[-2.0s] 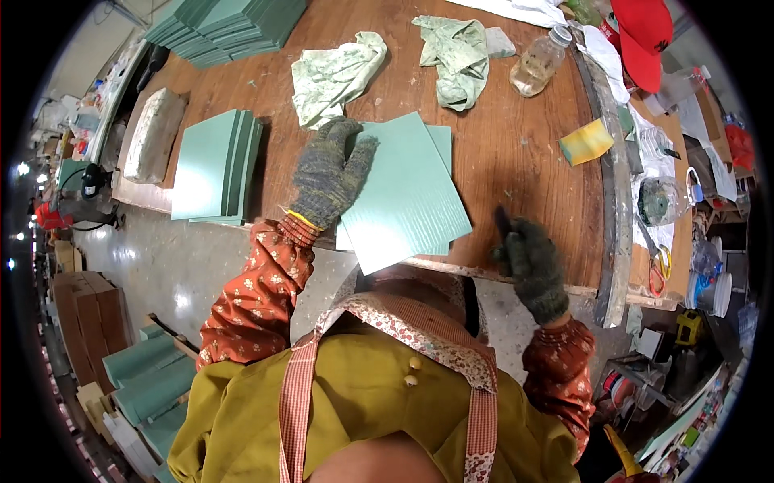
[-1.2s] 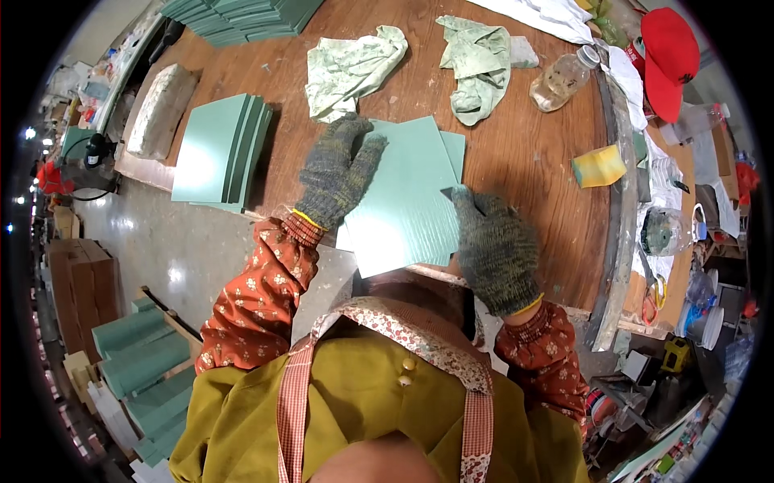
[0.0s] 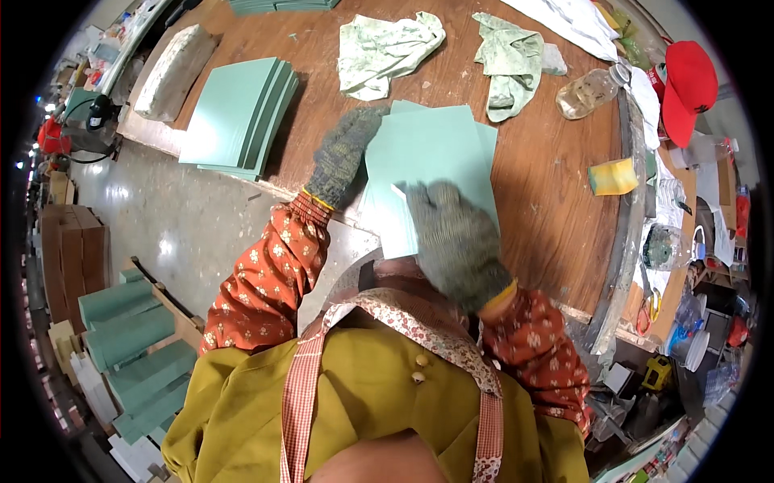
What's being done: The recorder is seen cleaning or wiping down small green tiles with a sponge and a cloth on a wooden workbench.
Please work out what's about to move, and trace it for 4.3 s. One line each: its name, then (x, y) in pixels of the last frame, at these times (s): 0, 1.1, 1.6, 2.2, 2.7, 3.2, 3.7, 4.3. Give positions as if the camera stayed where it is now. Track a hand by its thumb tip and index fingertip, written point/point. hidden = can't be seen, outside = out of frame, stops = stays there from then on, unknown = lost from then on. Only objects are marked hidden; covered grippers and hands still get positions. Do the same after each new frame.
green square tile: (429, 169) (428, 183) (411, 180) (422, 183) (427, 186) (431, 188) (434, 191) (447, 196)
dark cutter blade: (399, 191) (556, 197) (500, 212) (487, 225) (471, 225) (539, 164) hidden hidden
pale green wiping rag: (510, 65) (510, 65) (510, 65) (510, 65) (510, 65) (510, 65) (494, 65) (529, 110)
left hand: (375, 130)/(382, 119) (453, 146)/(464, 120) (389, 115)/(366, 110) (353, 198)/(341, 169) (406, 178)/(412, 138) (463, 216)/(473, 162) (430, 132)/(408, 101) (527, 126)/(499, 54)
right hand: (428, 220)/(412, 186) (552, 228)/(555, 207) (503, 247)/(511, 221) (500, 254)/(502, 228) (481, 261)/(488, 229) (538, 193)/(546, 162) (490, 59)/(502, 29) (540, 132)/(545, 81)

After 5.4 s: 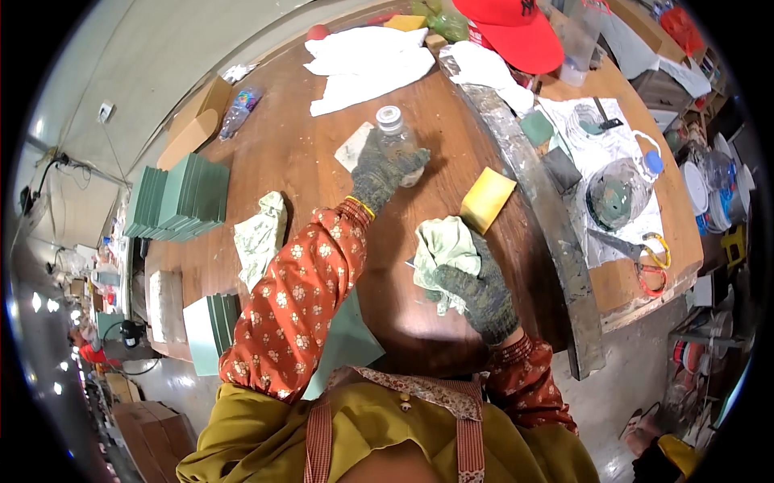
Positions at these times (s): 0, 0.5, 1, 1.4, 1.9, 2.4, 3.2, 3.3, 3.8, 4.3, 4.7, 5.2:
green square tile: (347, 343) (347, 343) (347, 343) (347, 343) (338, 336) (340, 336) (346, 333) (351, 334) (321, 340) (355, 297) (324, 336) (328, 336)
pale green wiping rag: (445, 254) (433, 260) (448, 251) (418, 241) (349, 296) (346, 271) (389, 336) (396, 331) (344, 237) (279, 326) (334, 228) (322, 268)
clear plastic bottle with white cap: (398, 142) (379, 230) (398, 214) (352, 165) stops
left hand: (422, 158)/(397, 130) (371, 224)/(384, 189) (391, 218)/(401, 175) (373, 181)/(357, 158) (319, 294)/(313, 287) (327, 297)/(318, 283) (326, 296)/(318, 282) (336, 295)/(327, 278) (308, 328)/(287, 322) (348, 368)/(362, 376) (312, 379)/(320, 375) (305, 333)/(314, 322)
right hand: (436, 271)/(438, 233) (428, 264)/(424, 241) (444, 250)/(439, 230) (424, 250)/(425, 219) (357, 315)/(349, 297) (361, 296)/(354, 287) (399, 354)/(387, 340) (410, 358)/(398, 341) (345, 241)/(336, 231) (289, 338)/(287, 332) (338, 235)/(332, 221) (323, 277)/(324, 267)

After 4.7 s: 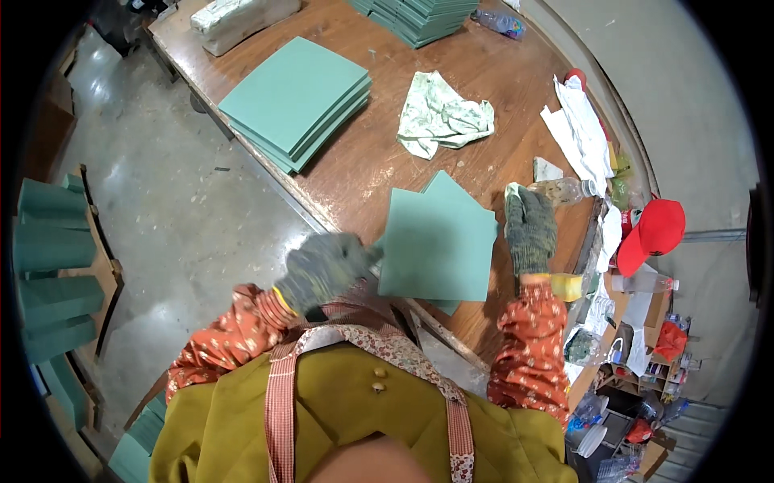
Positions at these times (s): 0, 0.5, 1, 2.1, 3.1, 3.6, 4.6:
green square tile: (438, 245) (440, 249) (438, 248) (429, 234) (457, 250) (446, 260) (445, 254)
pale green wiping rag: (512, 193) (492, 208) (477, 196) (492, 218) (463, 282) (468, 187) (454, 328)
left hand: (377, 263)/(369, 261) (417, 222)/(413, 216) (413, 230)/(412, 227) (385, 235)/(377, 230) (422, 238)/(444, 206) (449, 225)/(466, 202) (446, 213)/(458, 191)
right hand: (515, 203)/(517, 190) (488, 212)/(492, 207) (468, 201)/(473, 197) (493, 235)/(499, 215) (469, 296)/(482, 286) (487, 202)/(490, 195) (455, 334)/(468, 320)

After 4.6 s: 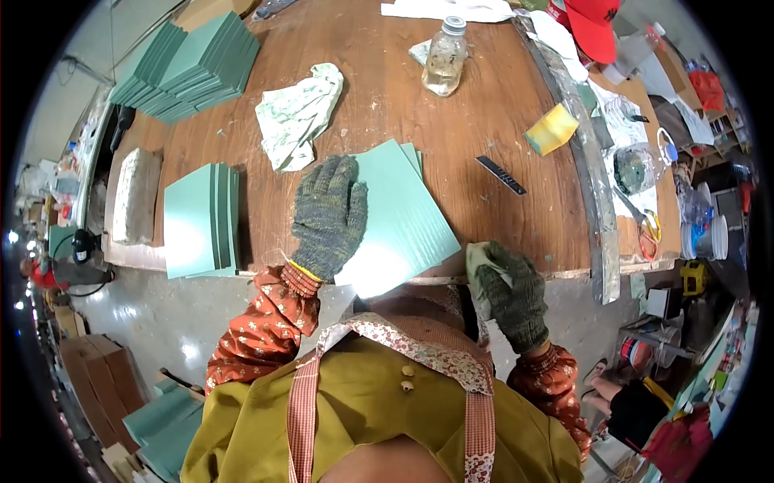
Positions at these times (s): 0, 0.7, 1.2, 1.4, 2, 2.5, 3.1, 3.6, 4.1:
green square tile: (389, 221) (343, 213) (376, 212) (373, 199) (375, 191) (371, 203) (381, 215) (381, 207) (371, 216)
dark cutter blade: (501, 175) (501, 175) (501, 175) (501, 175) (501, 175) (501, 175) (501, 175) (485, 183) (517, 258)
pale green wiping rag: (481, 263) (434, 180) (437, 177) (364, 210) (388, 205) (415, 227) (484, 115) (515, 103) (515, 103)
left hand: (359, 189)/(351, 162) (285, 223)/(273, 194) (323, 237)/(309, 216) (339, 235)/(325, 214) (342, 227)/(337, 221) (314, 194)/(311, 185) (346, 153)/(335, 144) (327, 260)/(320, 249) (337, 268)/(315, 235)
right hand: (473, 276)/(475, 252) (463, 231)/(427, 207) (439, 204)/(432, 173) (376, 247)/(357, 218) (397, 244)/(382, 217) (415, 244)/(405, 228) (483, 149)/(472, 116) (495, 214)/(495, 187) (529, 285)/(511, 261)

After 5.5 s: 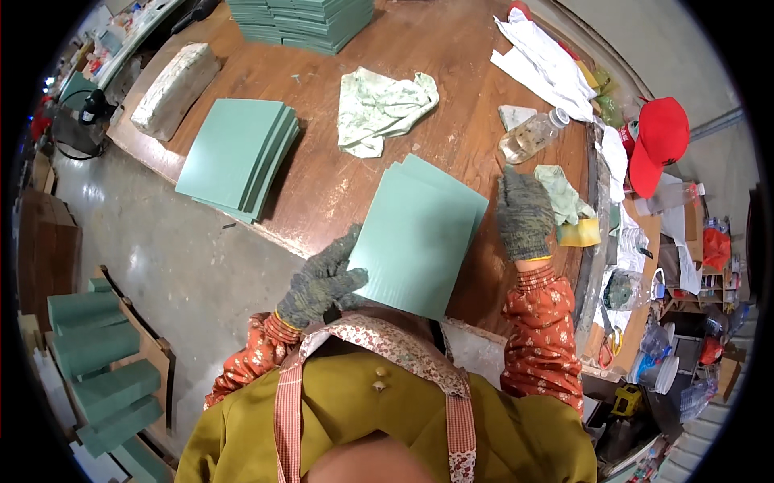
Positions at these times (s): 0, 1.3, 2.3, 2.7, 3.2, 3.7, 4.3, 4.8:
green square tile: (414, 242) (414, 234) (413, 234) (413, 234) (413, 234) (413, 234) (406, 230) (402, 229)
dark cutter blade: (501, 167) (513, 217) (510, 246) stops
pale green wiping rag: (561, 194) (561, 194) (502, 204) (505, 210) (501, 204) (505, 207) (500, 196) (415, 196)
clear plastic bottle with white cap: (532, 136) (532, 136) (536, 133) (434, 152) (421, 162) (480, 124) (488, 102) (488, 102)
left hand: (364, 276)/(358, 233) (368, 187)/(370, 176) (535, 163)/(527, 116) (403, 162)/(442, 130) (413, 159)/(426, 148) (460, 144)/(482, 113) (382, 185)/(358, 158) (379, 208)/(352, 176)
right hand: (504, 189)/(507, 174) (510, 237)/(510, 220) (487, 236)/(501, 213) (480, 243)/(505, 212) (485, 232)/(506, 206) (480, 242)/(508, 209) (496, 225)/(505, 205) (408, 236)/(410, 214)

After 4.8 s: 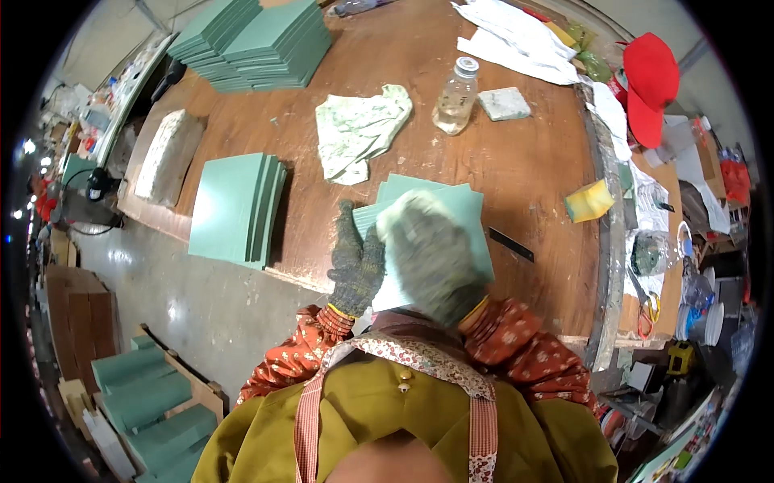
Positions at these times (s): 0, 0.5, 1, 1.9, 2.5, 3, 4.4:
green square tile: (405, 244) (419, 252) (419, 248) (422, 246) (411, 241) (384, 228) (206, 245)
pale green wiping rag: (405, 213) (472, 250) (474, 267) (520, 248) (464, 157) (544, 196) (544, 196)
left hand: (377, 229)/(346, 204) (378, 226)/(349, 199) (372, 226)/(345, 199) (371, 224)/(359, 210) (365, 278)/(330, 242) (308, 228)/(309, 211) (189, 278)/(191, 258)
right hand: (408, 252)/(405, 230) (480, 281)/(476, 257) (481, 298)/(478, 280) (529, 269)/(533, 250) (456, 208)/(453, 179) (484, 256)/(476, 214) (251, 218)/(221, 207)

